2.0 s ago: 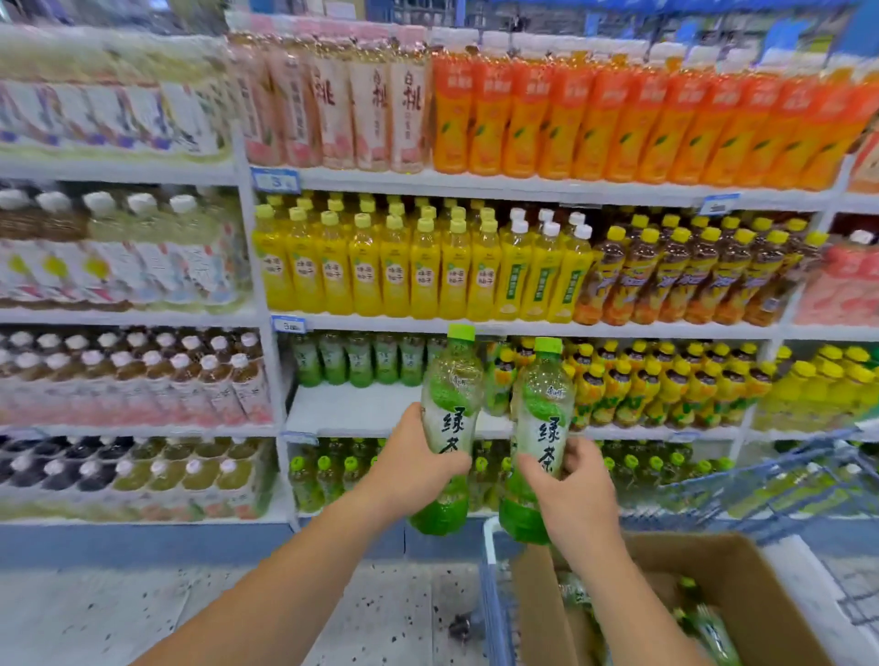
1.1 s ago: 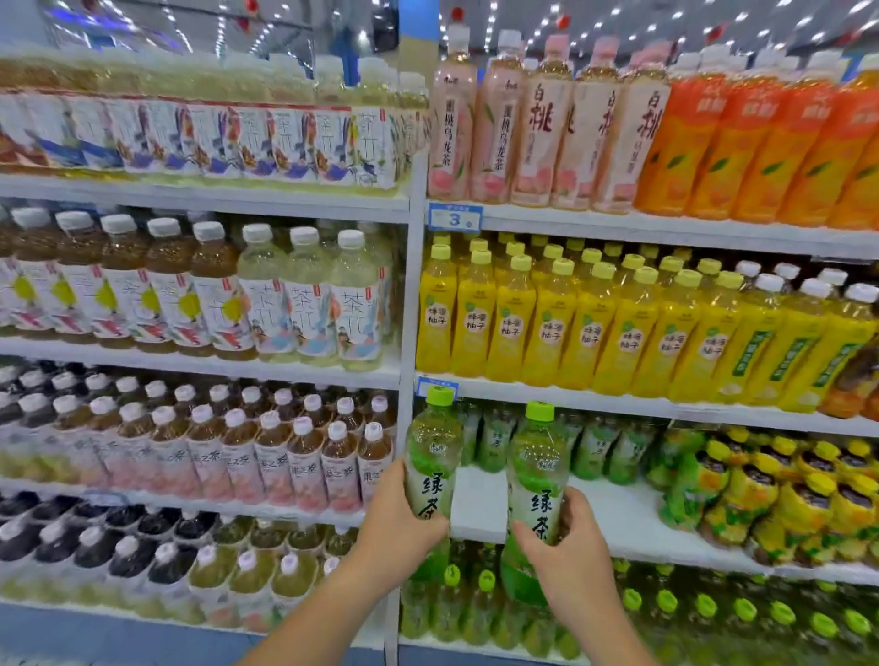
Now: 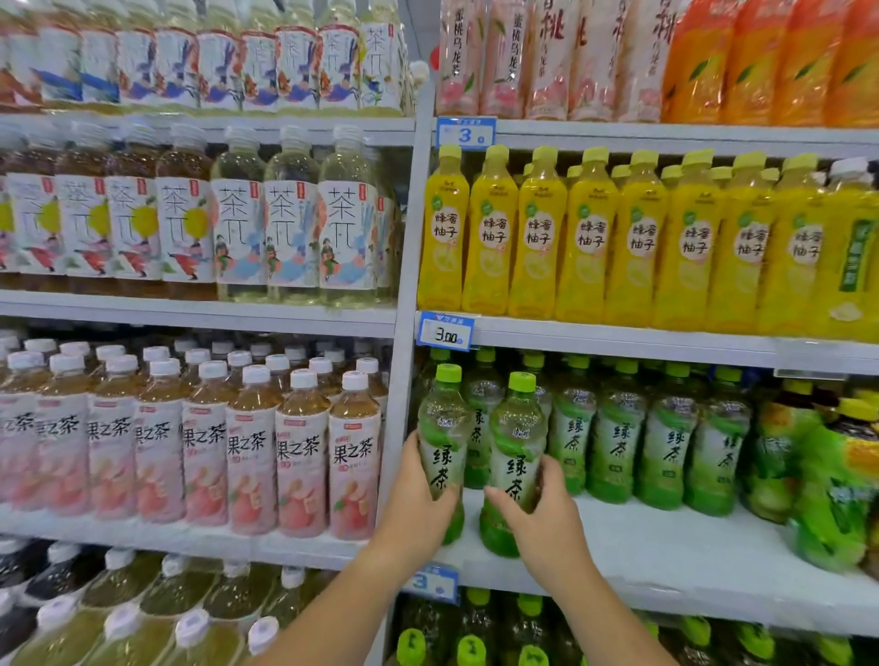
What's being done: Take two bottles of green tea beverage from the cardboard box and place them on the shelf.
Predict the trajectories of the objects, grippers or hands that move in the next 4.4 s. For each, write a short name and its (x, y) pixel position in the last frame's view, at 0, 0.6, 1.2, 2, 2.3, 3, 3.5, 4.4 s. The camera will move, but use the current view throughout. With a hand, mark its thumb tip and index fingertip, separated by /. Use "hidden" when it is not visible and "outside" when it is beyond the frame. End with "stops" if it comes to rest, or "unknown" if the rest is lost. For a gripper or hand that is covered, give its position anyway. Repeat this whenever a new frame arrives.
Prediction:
green tea bottle: (442, 453) (442, 450) (437, 436) stops
green tea bottle: (514, 464) (502, 457) (491, 443) (487, 439) stops
left hand: (459, 483)/(436, 427) (449, 502)/(421, 473) (443, 484)/(416, 468) (446, 478)/(412, 462) (445, 477)/(414, 463) (452, 487)/(440, 473) (455, 491)/(448, 483) (588, 523)/(543, 533)
right hand: (487, 485)/(525, 451) (485, 512)/(507, 475) (475, 493)/(492, 461) (473, 486)/(489, 468) (476, 486)/(489, 468) (495, 487)/(515, 473) (529, 511)/(530, 497) outside/(831, 584)

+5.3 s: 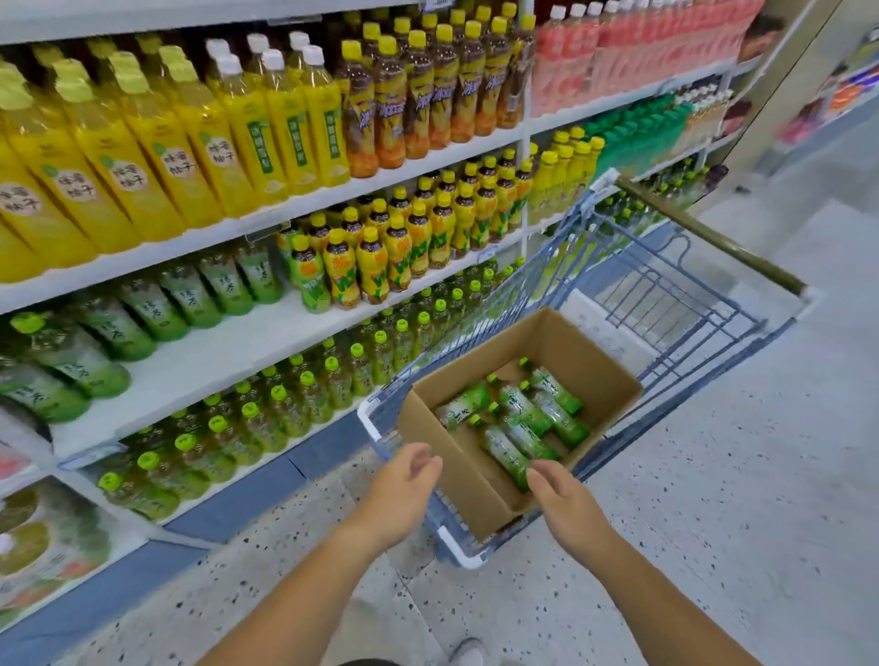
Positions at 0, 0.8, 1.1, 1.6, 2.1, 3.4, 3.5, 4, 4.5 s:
green tea bottle: (503, 450) (503, 450) (503, 450) (503, 450) (506, 450) (493, 445) (495, 437) (492, 395) (451, 386)
green tea bottle: (525, 435) (525, 435) (525, 435) (525, 435) (523, 437) (524, 437) (527, 430) (545, 402) (527, 379)
left hand: (438, 454)/(433, 441) (499, 405)/(494, 409) (505, 425)/(496, 437) (510, 451)/(505, 460) (521, 443)/(506, 453) (505, 441)/(483, 438) (508, 433)/(483, 428) (511, 393)/(485, 384) (467, 391)/(439, 355)
right hand: (529, 469)/(526, 459) (554, 400)/(556, 405) (541, 408)/(546, 413) (531, 433)/(543, 441) (532, 442)/(542, 443) (519, 447)/(530, 446) (523, 440)/(535, 439) (535, 411)/(554, 413) (519, 393)/(530, 392)

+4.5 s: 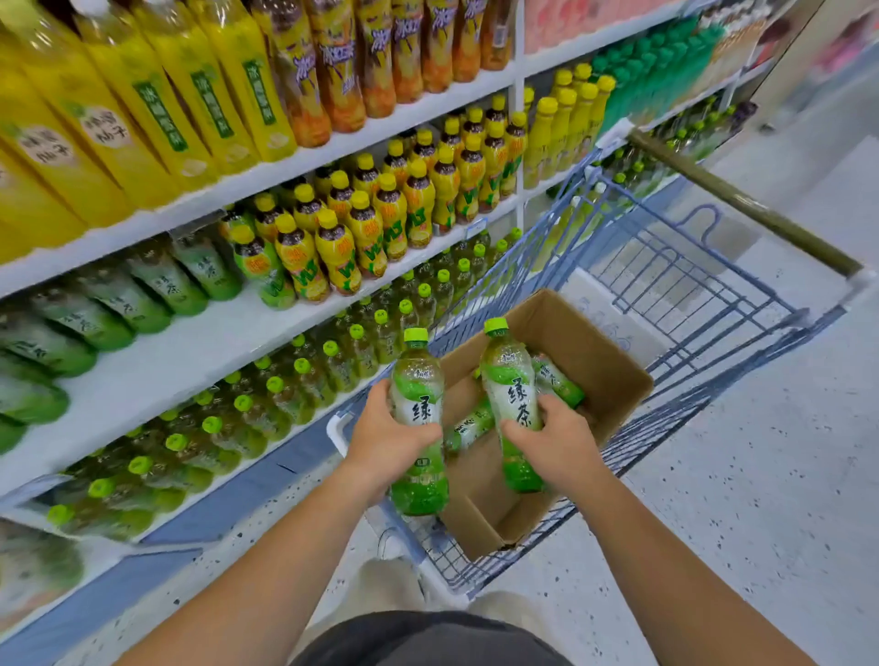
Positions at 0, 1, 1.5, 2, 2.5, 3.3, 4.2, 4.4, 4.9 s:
green tea bottle: (418, 422) outside outside outside (23, 381) (37, 367) (25, 358) stops
green tea bottle: (512, 405) (108, 514) (28, 472) (112, 390) (100, 340) (93, 330) (77, 329) stops
left hand: (436, 429)/(402, 382) outside outside (56, 427)/outside (73, 385)/(20, 370) (83, 392)/(68, 390) (75, 384)/(59, 404) (73, 385)/(63, 402) (71, 384)/(60, 394)
right hand: (501, 426)/(516, 420) (122, 529)/(152, 497) (66, 488)/(80, 463) (128, 408)/(139, 386) (111, 366)/(128, 342) (126, 368)/(121, 345) (118, 370)/(106, 338) stops

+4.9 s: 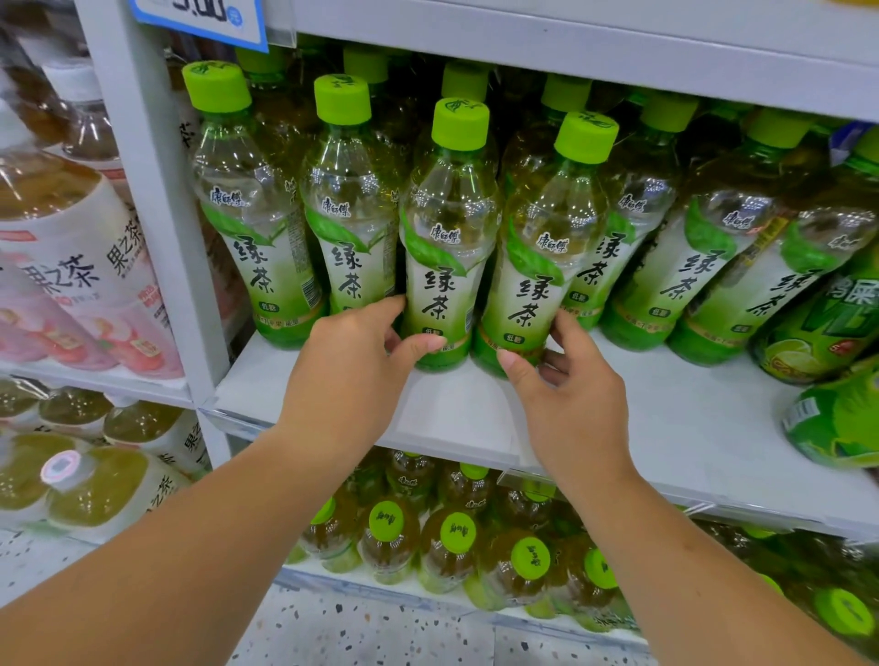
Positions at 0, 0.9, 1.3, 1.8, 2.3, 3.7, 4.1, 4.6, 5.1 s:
left hand: (437, 327)/(407, 327) (413, 362)/(394, 357) (441, 663)/(412, 574) unknown
right hand: (502, 351)/(534, 299) (532, 404)/(557, 379) outside/(672, 590) unknown

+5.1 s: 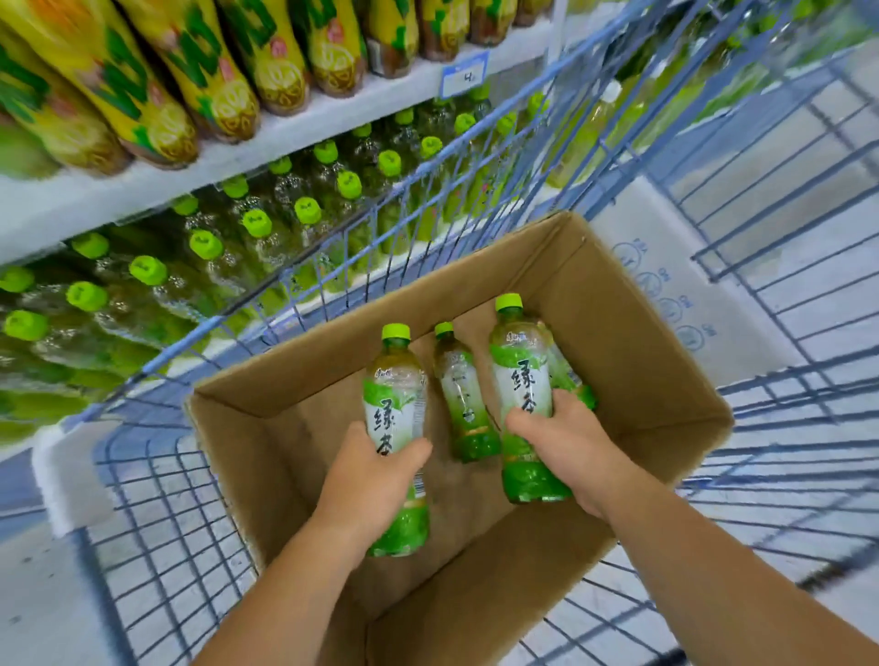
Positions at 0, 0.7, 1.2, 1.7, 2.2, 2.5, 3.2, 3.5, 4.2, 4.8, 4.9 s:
green tea bottle: (396, 439) hidden hidden hidden hidden outside outside outside outside stops
green tea bottle: (525, 398) hidden hidden hidden outside outside outside outside outside outside outside
right hand: (506, 422)/(508, 406) outside/(378, 593) unknown

